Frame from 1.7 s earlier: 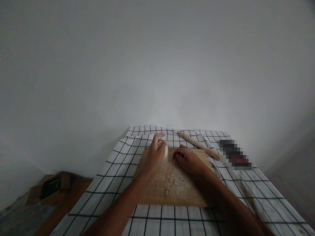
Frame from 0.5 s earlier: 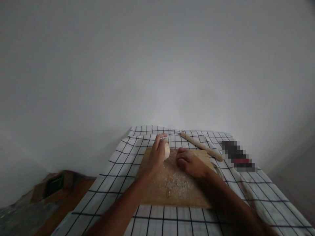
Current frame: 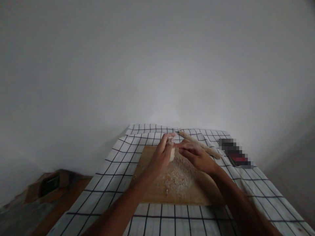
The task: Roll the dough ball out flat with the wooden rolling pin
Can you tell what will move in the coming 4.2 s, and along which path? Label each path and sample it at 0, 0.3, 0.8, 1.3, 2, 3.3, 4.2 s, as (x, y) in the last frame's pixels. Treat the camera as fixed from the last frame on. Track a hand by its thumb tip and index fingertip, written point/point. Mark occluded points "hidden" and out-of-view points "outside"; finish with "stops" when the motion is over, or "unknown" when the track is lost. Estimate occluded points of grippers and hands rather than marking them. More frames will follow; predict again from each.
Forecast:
right hand: (181, 150)/(174, 148) (195, 149)/(192, 151) (193, 155)/(190, 157) (195, 155)/(193, 159) (180, 158)/(172, 156) (192, 152)/(189, 155) (190, 151)/(186, 154)

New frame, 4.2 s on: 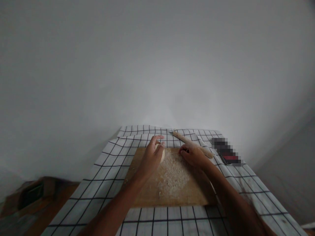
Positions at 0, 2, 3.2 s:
left hand: (164, 143)/(164, 138) (159, 137)/(168, 136) (156, 136)/(160, 147)
right hand: (184, 152)/(180, 155) (171, 155)/(162, 155) (176, 143)/(173, 141)

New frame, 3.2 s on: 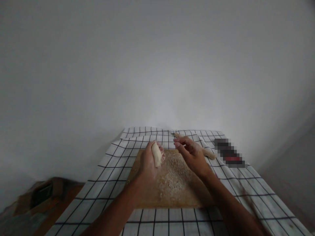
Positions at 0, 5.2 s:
pale dough ball: (157, 155) (174, 154)
left hand: (157, 137)/(161, 148) (163, 142)/(173, 144)
right hand: (177, 143)/(174, 141) (167, 154)/(165, 146)

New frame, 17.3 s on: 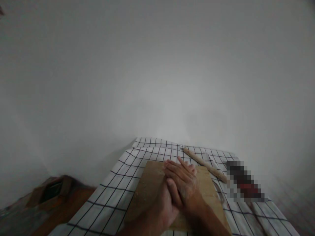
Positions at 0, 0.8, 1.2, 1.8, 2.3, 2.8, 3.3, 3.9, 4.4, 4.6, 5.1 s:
wooden rolling pin: (205, 165) (206, 166) (213, 157) (187, 155) (183, 176) (182, 177) (184, 184) (183, 184) (184, 189) (183, 184) (186, 186)
right hand: (172, 180)/(163, 167) (214, 170)/(214, 174) (218, 164)/(215, 167) (196, 165)/(195, 159) (197, 166)/(206, 179) (194, 168)/(200, 182) (196, 175)/(205, 192) (195, 174)/(202, 188) (197, 178)/(206, 191) (196, 171)/(206, 186) (198, 175)/(199, 184)

